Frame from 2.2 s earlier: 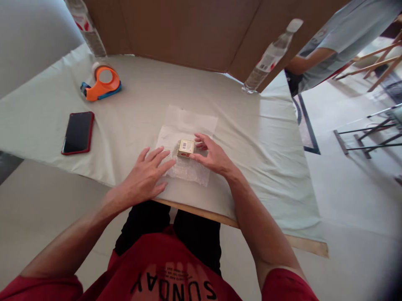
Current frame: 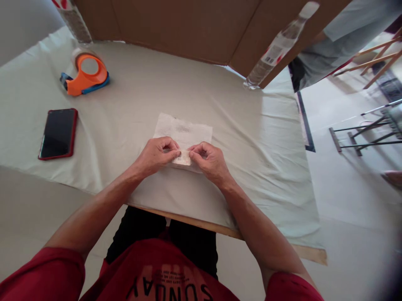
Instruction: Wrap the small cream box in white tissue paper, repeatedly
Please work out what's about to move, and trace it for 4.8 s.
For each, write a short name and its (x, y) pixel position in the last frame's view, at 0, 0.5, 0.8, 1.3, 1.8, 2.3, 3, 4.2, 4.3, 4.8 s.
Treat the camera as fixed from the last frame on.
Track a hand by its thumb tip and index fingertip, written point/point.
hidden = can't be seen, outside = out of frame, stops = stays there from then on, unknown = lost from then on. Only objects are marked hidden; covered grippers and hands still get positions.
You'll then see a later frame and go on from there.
small cream box: (182, 157) (180, 158) hidden hidden hidden (184, 161) (189, 158) (187, 164) stops
white tissue paper sheet: (183, 142) (184, 142) (183, 143) (180, 143) (184, 140) (194, 148) (194, 147) (184, 144) stops
left hand: (181, 152)/(175, 156) (173, 151)/(171, 150) (163, 150)/(161, 146) (158, 151)/(150, 152) (170, 149)/(163, 149) (176, 159)/(182, 155) (183, 158)/(184, 155) (183, 161)/(186, 149) (181, 161)/(186, 153) (181, 161)/(190, 154)
right hand: (191, 152)/(192, 156) (180, 161)/(179, 161) (176, 162)/(175, 158) (176, 160)/(176, 159) (174, 163)/(174, 154) (202, 158)/(202, 144) (198, 156)/(210, 138) (191, 164)/(189, 140) (196, 154)/(194, 139) (190, 143)/(185, 144)

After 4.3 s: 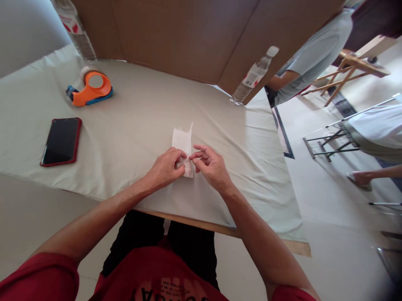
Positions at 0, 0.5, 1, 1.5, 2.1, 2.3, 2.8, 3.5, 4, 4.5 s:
white tissue paper sheet: (184, 151) (183, 152) (184, 151) (186, 152) (187, 169) (184, 169) (184, 158) (181, 159) stops
left hand: (180, 166)/(185, 158) (180, 165)/(189, 159) (180, 166)/(191, 156) (180, 164)/(183, 154) (177, 166)/(178, 163) (175, 166)/(179, 162) (182, 160)/(181, 146) (182, 158)/(178, 140) (183, 159)/(180, 141) (182, 157)/(180, 143)
right hand: (194, 159)/(191, 146) (187, 150)/(183, 150) (182, 145)/(185, 145) (185, 147)/(184, 148) (188, 173)/(181, 164) (187, 174)/(180, 161) (187, 152)/(184, 156) (182, 163)/(183, 149) (182, 164)/(187, 147) (183, 162)/(186, 146)

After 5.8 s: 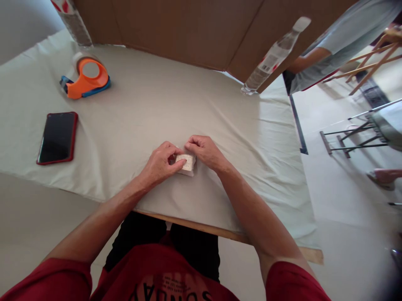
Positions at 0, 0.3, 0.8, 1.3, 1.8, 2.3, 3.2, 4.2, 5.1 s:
left hand: (183, 159)/(183, 156) (184, 159)/(183, 149) (182, 158)/(184, 150) (180, 160)/(183, 154) (182, 159)/(183, 155) (164, 148)/(167, 143) (176, 154)/(176, 149) (178, 160)/(179, 139) (179, 152)/(178, 134)
right hand: (187, 145)/(189, 150) (188, 150)/(188, 154) (187, 164)/(181, 157) (188, 162)/(182, 161) (186, 163)/(179, 162) (202, 153)/(200, 153) (187, 159)/(184, 158) (192, 140)/(193, 145) (189, 136)/(192, 142)

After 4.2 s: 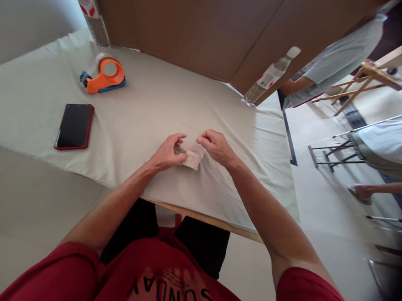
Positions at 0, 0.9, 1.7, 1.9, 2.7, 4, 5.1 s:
small cream box: (191, 160) (190, 162) (185, 169) (189, 168) (189, 165) (233, 152) (233, 152)
left hand: (184, 156)/(186, 138) (188, 149)/(186, 133) (185, 143)/(184, 145) (180, 136)/(177, 139) (172, 134)/(167, 130) (178, 157)/(180, 152) (187, 172)/(186, 145)
right hand: (198, 139)/(199, 144) (197, 135)/(198, 141) (191, 145)/(194, 148) (209, 137)/(205, 145) (214, 135)/(213, 141) (200, 160)/(198, 158) (189, 149)/(190, 137)

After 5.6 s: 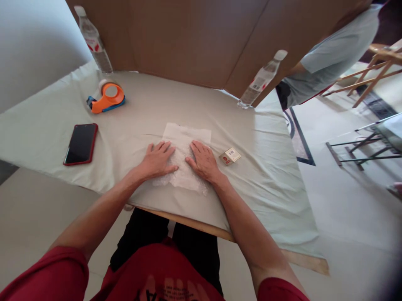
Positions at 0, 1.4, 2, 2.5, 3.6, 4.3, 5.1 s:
small cream box: (231, 156) (186, 156) (185, 158) (185, 157) (185, 157) (185, 157) (184, 161)
white tissue paper sheet: (184, 156) (184, 156) (184, 156) (184, 156) (185, 152) (185, 147) (185, 151)
left hand: (175, 165)/(174, 150) (181, 177)/(178, 148) (181, 177)/(180, 148) (163, 188)/(172, 175) (177, 162)/(174, 165) (177, 156)/(177, 156) (183, 157)/(177, 158)
right hand: (186, 157)/(188, 144) (184, 164)/(181, 148) (182, 165)/(184, 153) (185, 166)/(184, 150) (196, 161)/(191, 148) (192, 158)/(195, 160) (199, 151)/(196, 153)

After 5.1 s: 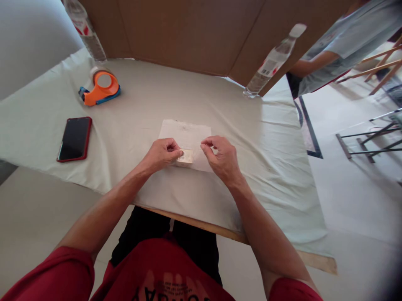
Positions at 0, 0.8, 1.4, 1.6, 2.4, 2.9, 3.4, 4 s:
white tissue paper sheet: (185, 145) (185, 145) (183, 145) (184, 145) (189, 140) (194, 138) (196, 146) (192, 146)
left hand: (183, 152)/(177, 154) (164, 153)/(168, 151) (165, 152)/(156, 147) (168, 151)/(157, 151) (175, 144)/(171, 146) (181, 150)/(181, 153) (181, 156)/(186, 155) (184, 155)/(185, 154)
right hand: (200, 146)/(197, 148) (183, 161)/(180, 155) (183, 157)/(180, 158) (182, 158)/(180, 159) (182, 159)/(178, 157) (186, 160)/(182, 149) (211, 163)/(217, 152) (199, 154)/(207, 137)

